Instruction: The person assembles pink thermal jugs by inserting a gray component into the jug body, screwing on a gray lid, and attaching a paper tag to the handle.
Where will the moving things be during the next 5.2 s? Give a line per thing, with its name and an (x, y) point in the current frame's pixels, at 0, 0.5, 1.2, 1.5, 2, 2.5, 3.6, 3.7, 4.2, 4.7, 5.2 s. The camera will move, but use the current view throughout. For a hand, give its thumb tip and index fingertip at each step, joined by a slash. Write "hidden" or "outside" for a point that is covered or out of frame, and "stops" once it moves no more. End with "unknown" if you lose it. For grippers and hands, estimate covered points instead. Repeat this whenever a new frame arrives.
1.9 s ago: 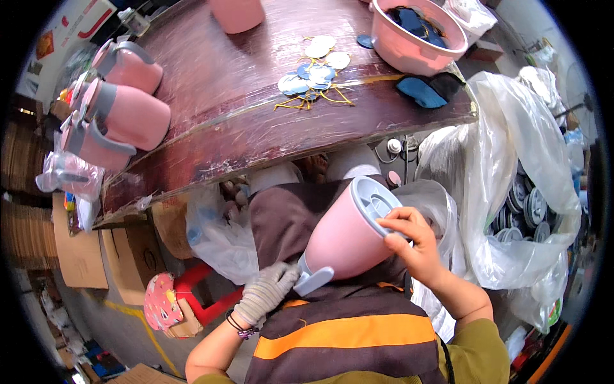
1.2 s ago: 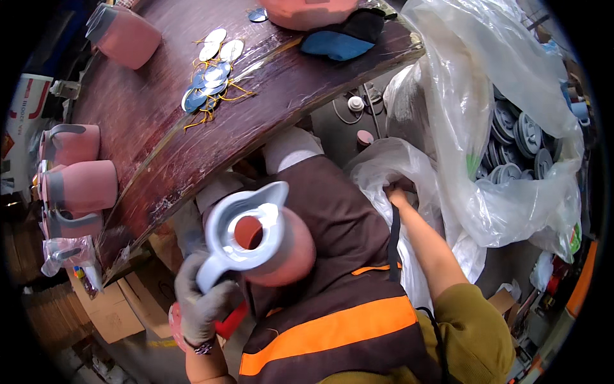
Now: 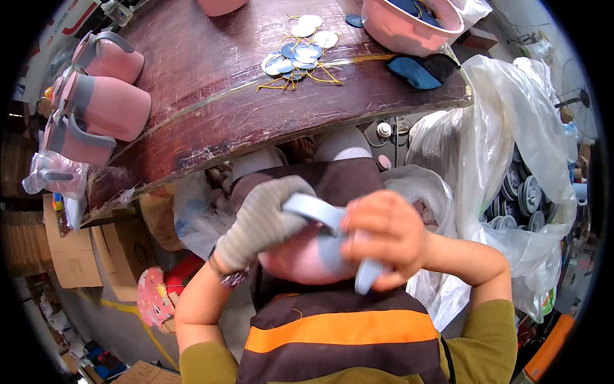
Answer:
pink thermal jug: (307, 252) (305, 245) (329, 207) (310, 201) (290, 195) (288, 191) (299, 204) (298, 205) (298, 204) (298, 206) (294, 211)
pink jug lid with gray lever: (369, 248) (372, 219) (362, 146) (327, 138) (274, 138) (276, 134) (284, 136) stops
round paper tag with gold string: hidden hidden hidden hidden (302, 53) (322, 41) hidden hidden hidden hidden (294, 194)
left hand: (314, 215)/(312, 204) (288, 229)/(293, 210) (409, 220)/(401, 210) (385, 229)/(390, 227) (345, 207)/(353, 204) (335, 221)/(348, 216) (303, 221)/(300, 195) (302, 220)/(299, 201) (298, 229)/(300, 199) (300, 227)/(303, 219) (273, 233)/(284, 194)
right hand: (366, 274)/(349, 248) (400, 249)/(379, 187) (358, 157)/(380, 149) (362, 171)/(342, 134) (309, 57)/(313, 48) (321, 29)/(320, 23) (326, 224)/(305, 210) (322, 227)/(306, 215) (315, 237)/(303, 226) (316, 242)/(278, 191) (359, 210)/(320, 186)

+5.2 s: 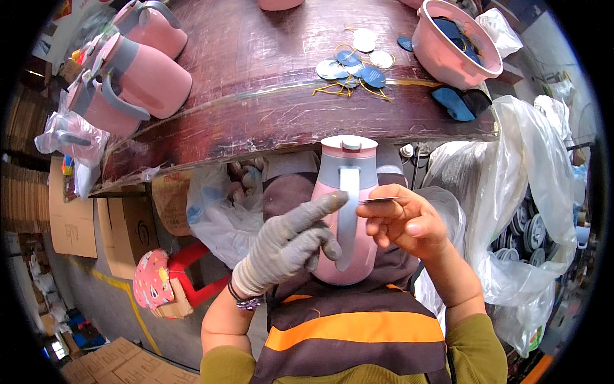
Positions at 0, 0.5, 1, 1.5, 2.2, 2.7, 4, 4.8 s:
pink thermal jug: (343, 216) (346, 218) (334, 217) (342, 210) (148, 99) (120, 100) stops
pink jug lid with gray lever: (348, 145) (351, 143) (322, 148) (320, 150) (109, 77) (81, 83) stops
round paper tag with gold string: (380, 200) (357, 198) (280, 143) (312, 209) (134, 120) (91, 114) stops
pink thermal jug: (280, 4) (280, 4) (280, 4) (280, 4) (280, 4) outside (364, 195) (369, 198)
left hand: (321, 234)/(334, 198) (348, 220)/(350, 185) (273, 138)/(270, 132) (315, 247)/(315, 227) (178, 111)/(175, 108) (168, 143)/(167, 139) (348, 221)/(344, 224) (350, 225)/(344, 229)
right hand: (409, 222)/(375, 196) (362, 203)/(361, 195) (355, 236)/(348, 240) (352, 262)/(346, 257) (346, 224)/(339, 210) outside (490, 242)/(495, 240) (488, 236)/(491, 235)

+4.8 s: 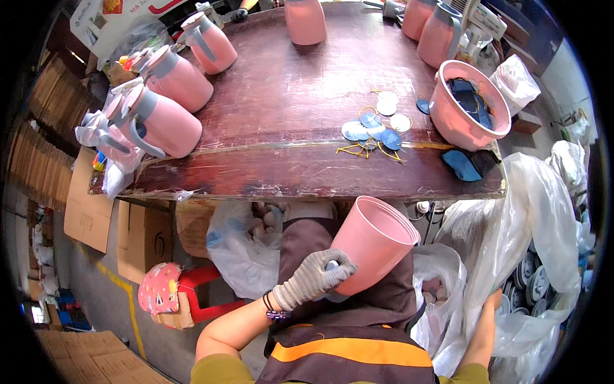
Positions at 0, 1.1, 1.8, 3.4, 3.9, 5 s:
pink thermal jug: (369, 248) (361, 267) (356, 287) (386, 278) (389, 278) (353, 290)
gray round jug base: hidden (402, 250) (394, 286) hidden hidden hidden
left hand: (354, 270)/(348, 273) (350, 300)/(349, 298) (306, 292)/(301, 292) (340, 289)/(344, 275) (345, 293)/(353, 274) (375, 258)/(372, 249)
right hand: (492, 290)/(496, 289) (419, 287)/(417, 279) (398, 307)/(393, 264) (429, 293)/(436, 292) (439, 306)/(448, 301) (384, 323)/(373, 301)

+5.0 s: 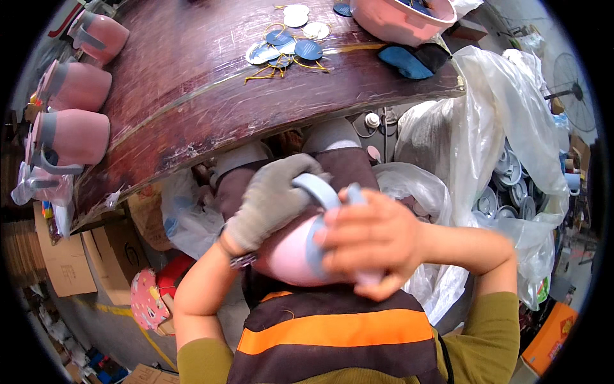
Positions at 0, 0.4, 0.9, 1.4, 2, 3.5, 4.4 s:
pink thermal jug: (299, 250) (324, 218) (308, 233) (300, 244) (287, 196) (295, 199) (104, 110)
pink jug lid with gray lever: (365, 245) (384, 164) (350, 204) (345, 247) (228, 96) (272, 114) (67, 66)
round paper tag with gold string: (308, 50) (308, 50) (308, 50) (308, 50) (304, 49) hidden (86, 119)
left hand: (324, 193)/(318, 183) (328, 228)/(313, 208) (313, 199)/(316, 181) (313, 225)/(315, 206) (314, 202)/(331, 198) (317, 227)/(320, 210) (137, 146)/(135, 127)
right hand: (360, 275)/(335, 253) (387, 197)/(383, 150) (381, 304)/(349, 262) (373, 295)/(340, 249) (307, 58)/(306, 43) (292, 190)/(285, 143) (343, 175)/(333, 171)

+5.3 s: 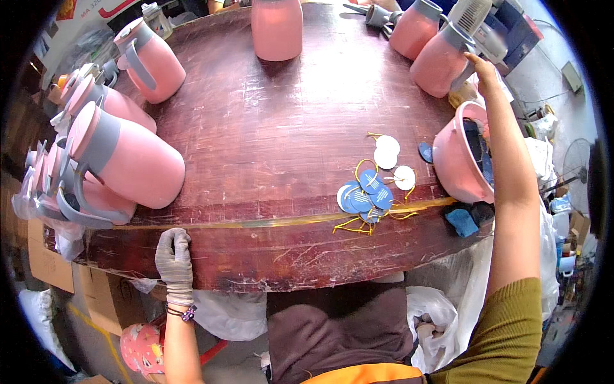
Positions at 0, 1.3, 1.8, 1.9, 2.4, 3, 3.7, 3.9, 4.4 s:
pink thermal jug: (441, 61) (395, 353) (412, 326) (445, 340) (432, 353) (419, 353) (402, 342) (386, 347) (342, 315)
gray round jug base: hidden (497, 269) (463, 308) (452, 317) (445, 329) (427, 331) (417, 334) (414, 339) (388, 345)
left hand: (177, 238)/(180, 238) (369, 323)/(354, 317) (339, 310)/(349, 294) (328, 313)/(340, 297) (314, 319)/(329, 310) (295, 334)/(305, 304) (297, 344)/(284, 294) (305, 354)/(275, 309) (288, 313)/(289, 290)
right hand: (457, 51)/(460, 57) (495, 271)/(488, 273) (454, 335)/(466, 318) (437, 350)/(449, 331) (433, 363)/(439, 347) (428, 338)/(428, 313) (410, 346)/(425, 326) (397, 328)/(386, 321) (385, 344)/(371, 336)

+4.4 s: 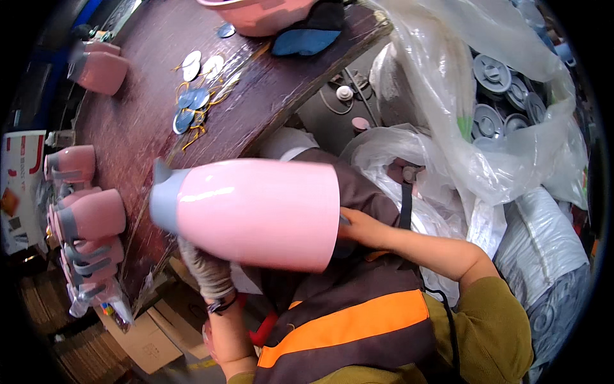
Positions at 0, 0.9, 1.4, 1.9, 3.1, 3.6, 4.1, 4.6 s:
pink thermal jug: (251, 213) (252, 194) (249, 194) (245, 204) (252, 208) (241, 218) (257, 210) (256, 198)
gray round jug base: (343, 223) (310, 173) (305, 168) (310, 143) (320, 196) (320, 201) (337, 192) (334, 177)
left hand: (192, 235)/(192, 217) (240, 251)/(225, 238) (245, 250)/(236, 240) (219, 256)/(206, 238) (233, 254)/(216, 232) (214, 261)/(203, 245) (234, 259)/(219, 240) (234, 246)/(232, 234)
right hand: (329, 225)/(321, 220) (340, 203)/(328, 174) (325, 224)/(314, 196) (317, 190)/(313, 148) (334, 221)/(313, 179) (315, 213)/(307, 173) (337, 119)/(308, 106) (337, 141)/(317, 114)

